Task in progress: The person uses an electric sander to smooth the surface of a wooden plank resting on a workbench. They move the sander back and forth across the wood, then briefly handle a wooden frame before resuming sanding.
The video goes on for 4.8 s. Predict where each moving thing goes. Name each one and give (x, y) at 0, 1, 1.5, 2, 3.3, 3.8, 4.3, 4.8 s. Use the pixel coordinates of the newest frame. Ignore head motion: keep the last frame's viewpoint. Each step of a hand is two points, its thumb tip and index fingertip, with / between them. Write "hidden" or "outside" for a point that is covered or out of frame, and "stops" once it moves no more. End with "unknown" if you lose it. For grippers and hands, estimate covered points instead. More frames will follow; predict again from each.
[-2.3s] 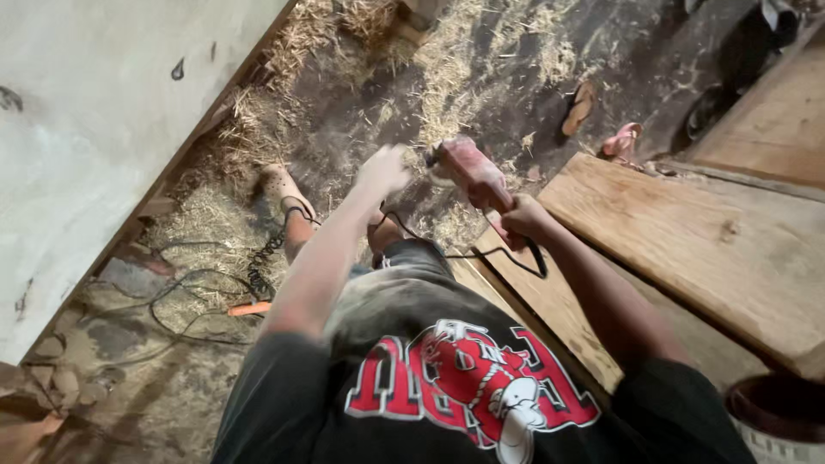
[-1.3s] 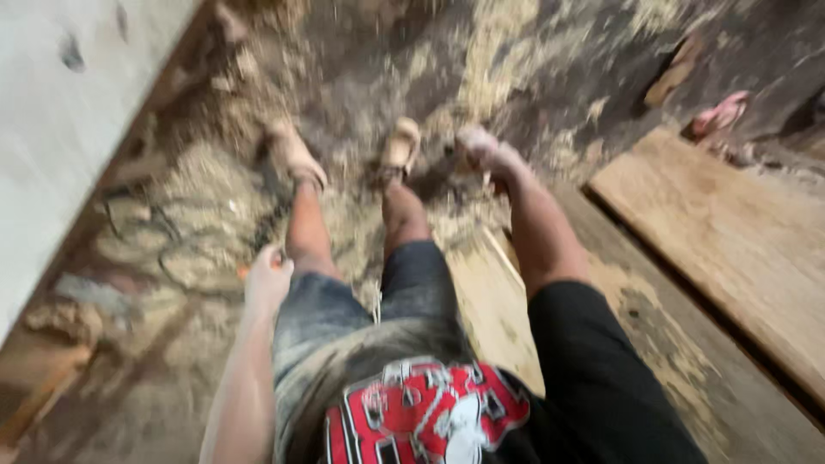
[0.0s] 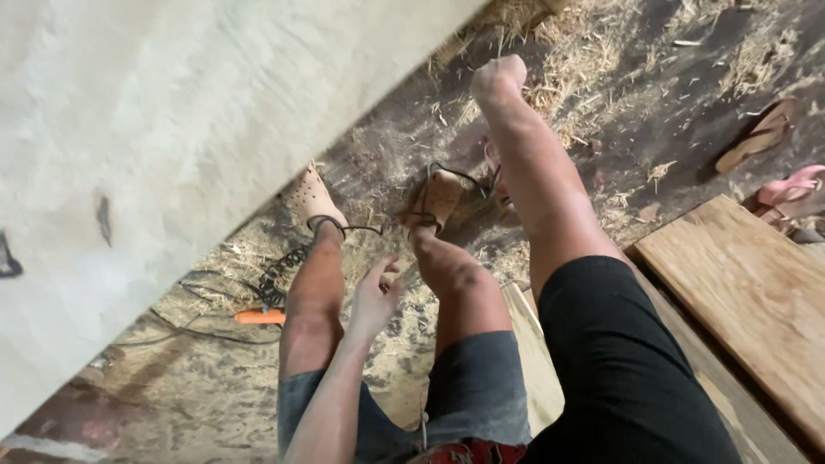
pale knotted wooden plank: (155, 142) (155, 142) (155, 142) (155, 142) (294, 283) (300, 295) (279, 294) (251, 333)
left hand: (400, 282)/(396, 255) (326, 290)/(298, 259) (178, 379)/(52, 352) outside outside/(89, 459) outside/(76, 437) outside/(78, 425) outside
right hand: (486, 90)/(494, 88) (437, 84)/(450, 60) (208, 346)/(187, 269) outside/(221, 419) (508, 430)/(531, 399) (562, 366)/(555, 310) (604, 371)/(541, 289) outside/(578, 348)

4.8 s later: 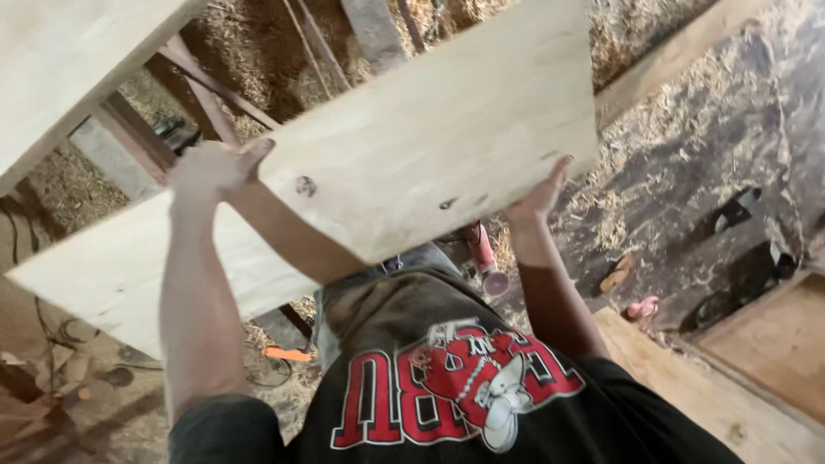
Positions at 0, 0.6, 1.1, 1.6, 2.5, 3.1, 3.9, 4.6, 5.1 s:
pale knotted wooden plank: (342, 193) (300, 170) (298, 143) (287, 170) (253, 194) (198, 179) outside stops
left hand: (267, 143)/(229, 182) (236, 178)/(164, 204) (236, 174)/(158, 192) (218, 183)/(163, 199) (128, 163)/(87, 174) (231, 109)/(133, 84) (212, 153)/(155, 142) (225, 195)/(194, 188) (233, 194)/(192, 177)
right hand: (573, 163)/(548, 157) (561, 154)/(537, 112) (564, 145)/(536, 95) (465, 136)/(498, 114) (457, 127)/(480, 109) (464, 176)/(445, 177) (461, 162)/(452, 161) (422, 160)/(413, 168) (407, 168)/(399, 168)

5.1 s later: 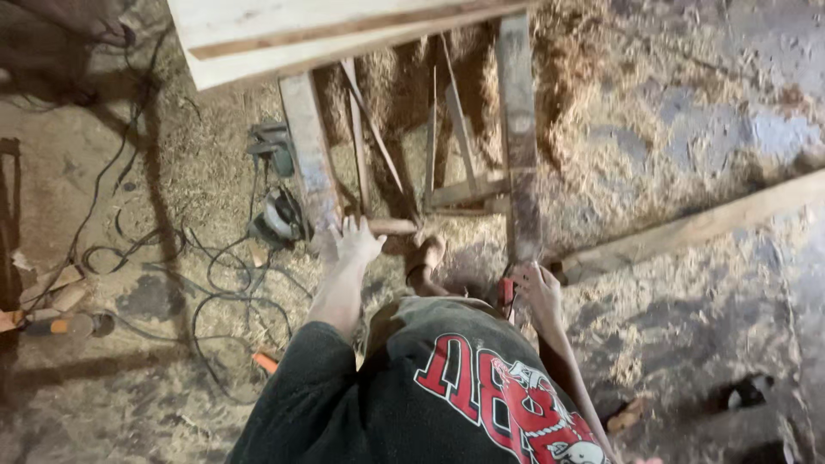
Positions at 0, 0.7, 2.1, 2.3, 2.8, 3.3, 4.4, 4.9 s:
rough brown wooden plank: hidden outside outside (569, 432) (571, 418) (541, 389) (515, 346) (508, 329)
left hand: (383, 238)/(360, 216) (384, 247)/(373, 220) (411, 294)/(420, 276) (427, 309)/(441, 299) (464, 351)/(474, 335) (481, 377)/(485, 349) (460, 345)/(472, 321) (455, 334)/(460, 312)
right hand: (534, 265)/(522, 266) (494, 297)/(481, 302) (516, 435)/(537, 454) (503, 430)/(521, 449) (501, 415)/(514, 427) (495, 398)/(511, 402) (486, 370)/(490, 362) (448, 332)/(459, 329)

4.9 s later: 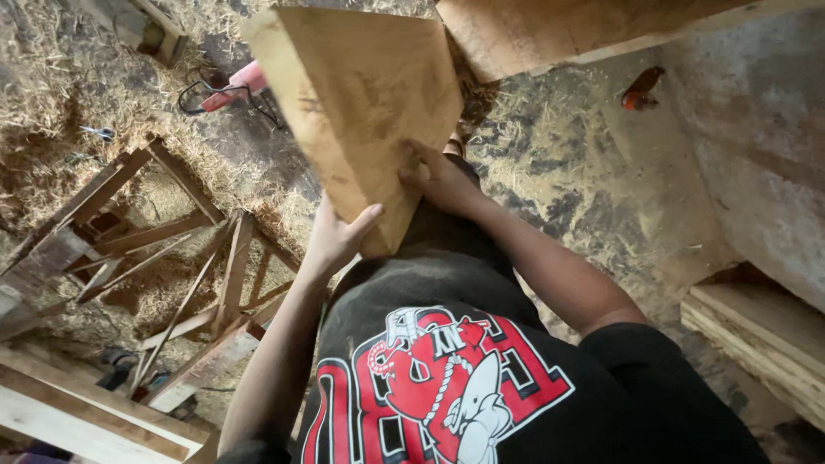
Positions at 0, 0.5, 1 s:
rough brown wooden plank: (367, 116) (353, 130) (354, 140)
left hand: (378, 206)/(355, 174) (333, 222)/(318, 197) (314, 222)/(292, 212)
right hand: (404, 173)/(411, 138) (382, 200)/(392, 150) (433, 161)/(433, 162)

